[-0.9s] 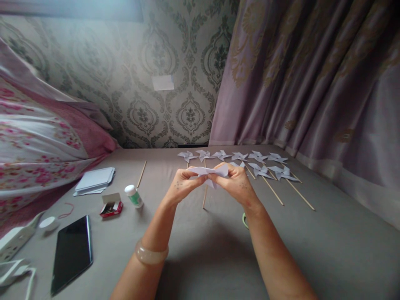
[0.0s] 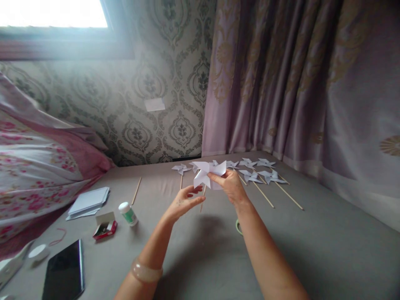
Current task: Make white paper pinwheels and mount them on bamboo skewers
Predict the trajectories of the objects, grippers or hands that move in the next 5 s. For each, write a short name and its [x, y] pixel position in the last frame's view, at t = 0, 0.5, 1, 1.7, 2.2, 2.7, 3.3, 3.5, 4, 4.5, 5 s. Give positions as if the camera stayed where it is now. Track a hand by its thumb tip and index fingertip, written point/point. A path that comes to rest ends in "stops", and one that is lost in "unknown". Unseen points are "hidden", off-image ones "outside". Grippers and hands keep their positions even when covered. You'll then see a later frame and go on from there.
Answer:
white paper pinwheel on bamboo skewer: [207, 175] [208, 175] [208, 176] [203, 175] [196, 173] [198, 173] [197, 173] [199, 174] [197, 173] [199, 174] [206, 176]
left hand: [206, 197]/[204, 189] [206, 214]/[207, 214] [209, 219]/[211, 220] [206, 215]/[208, 215] [203, 212]/[204, 210] stops
right hand: [207, 174]/[207, 171] [208, 173]/[208, 170] [207, 175]/[208, 175] [230, 174]/[217, 158] [213, 197]/[202, 200] [216, 194]/[206, 189] [213, 199]/[205, 199] [218, 178]/[213, 164] [209, 209]/[202, 213] [224, 203]/[214, 200] [220, 176]/[215, 158]

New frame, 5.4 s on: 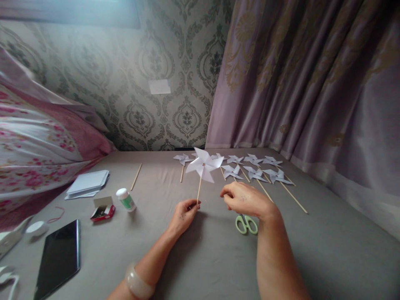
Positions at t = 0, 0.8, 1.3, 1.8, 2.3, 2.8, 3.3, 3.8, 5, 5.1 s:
white paper pinwheel on bamboo skewer: [203, 167] [163, 151] [162, 160] [164, 162] stops
left hand: [200, 206]/[202, 204] [168, 183]/[170, 184] [161, 184]/[163, 182] [164, 179]/[161, 178] [159, 180]/[161, 179] [158, 181]/[161, 180] [159, 181]/[161, 181] [159, 180]/[161, 181] [193, 207]/[186, 222] [194, 208]/[187, 220]
right hand: [229, 198]/[221, 201] [209, 217]/[204, 214] [209, 216]/[204, 214] [209, 215]/[204, 214] [209, 215]/[204, 213] [209, 216]/[204, 214] [209, 215]/[204, 214] [209, 216]/[204, 213] [206, 218]/[211, 226] [206, 219]/[212, 227]

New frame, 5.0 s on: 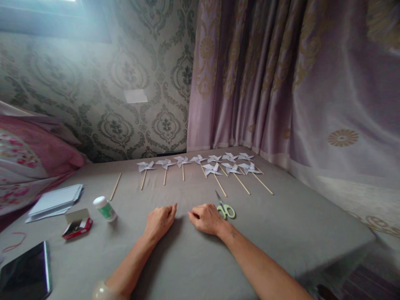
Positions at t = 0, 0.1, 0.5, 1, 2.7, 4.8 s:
left hand: [176, 205]/[171, 221] [178, 206]/[172, 220] [178, 209]/[174, 216] [178, 218]/[175, 222] [162, 203]/[166, 203] [73, 204]/[71, 204]

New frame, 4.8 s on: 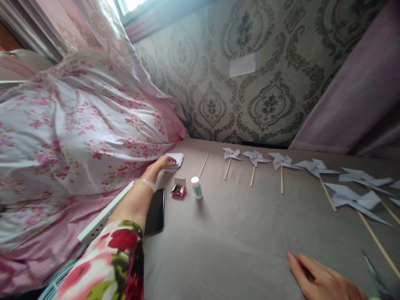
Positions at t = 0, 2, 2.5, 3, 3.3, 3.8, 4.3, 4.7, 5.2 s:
square white paper sheet: [176, 158] [173, 159] [172, 158] [146, 131] [200, 150] [283, 250] [303, 236] [302, 235] [291, 232]
left hand: [177, 165]/[176, 164] [175, 159]/[171, 161] [174, 156]/[169, 160] [149, 133]/[152, 134] [193, 166]/[195, 161] [263, 234]/[262, 243] [288, 236]/[277, 220] [280, 234]/[271, 227] [295, 255]/[289, 247]

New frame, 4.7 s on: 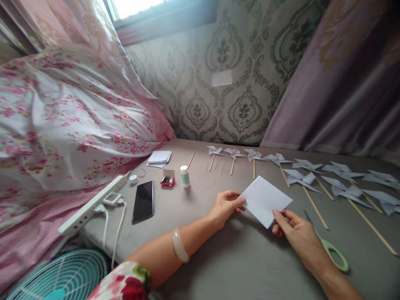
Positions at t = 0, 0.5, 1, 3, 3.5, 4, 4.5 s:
square white paper sheet: [265, 200] [257, 198] [262, 192] [241, 180] [241, 183] [250, 175] [246, 181]
green-handled scissors: [325, 244] [325, 244] [325, 244] hidden [299, 211] [285, 210] [284, 216]
left hand: [249, 199]/[245, 198] [258, 209]/[256, 209] [260, 206]/[256, 208] [246, 195]/[239, 196] [246, 198]/[241, 195] [255, 190]/[250, 189] [253, 195]/[247, 194]
right hand: [270, 211]/[272, 220] [264, 209]/[266, 220] [271, 204]/[269, 212] unknown

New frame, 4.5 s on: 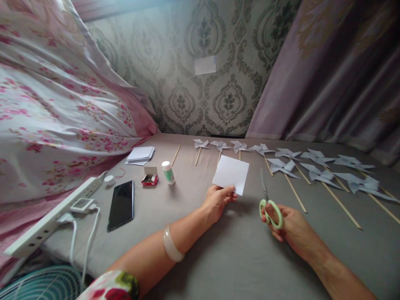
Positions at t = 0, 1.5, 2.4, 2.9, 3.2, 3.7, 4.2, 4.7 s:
square white paper sheet: [231, 174] [238, 167] [236, 167] [237, 167] [237, 167] [236, 166] [237, 165] [242, 172]
green-handled scissors: [267, 205] [257, 214] [257, 214] [257, 214] [257, 214] [257, 212] stops
left hand: [238, 188]/[232, 187] [245, 181]/[239, 180] [245, 182]/[239, 182] [245, 182]/[239, 182] [245, 181]/[240, 182] [245, 180]/[239, 182] [245, 181]/[240, 183] [250, 188]/[246, 187]
right hand: [263, 203]/[262, 217] [247, 222]/[257, 229] [246, 222]/[257, 228] [247, 221]/[258, 229] [247, 220]/[258, 229] [246, 219]/[261, 230] [245, 218]/[261, 230] [246, 217]/[258, 227]

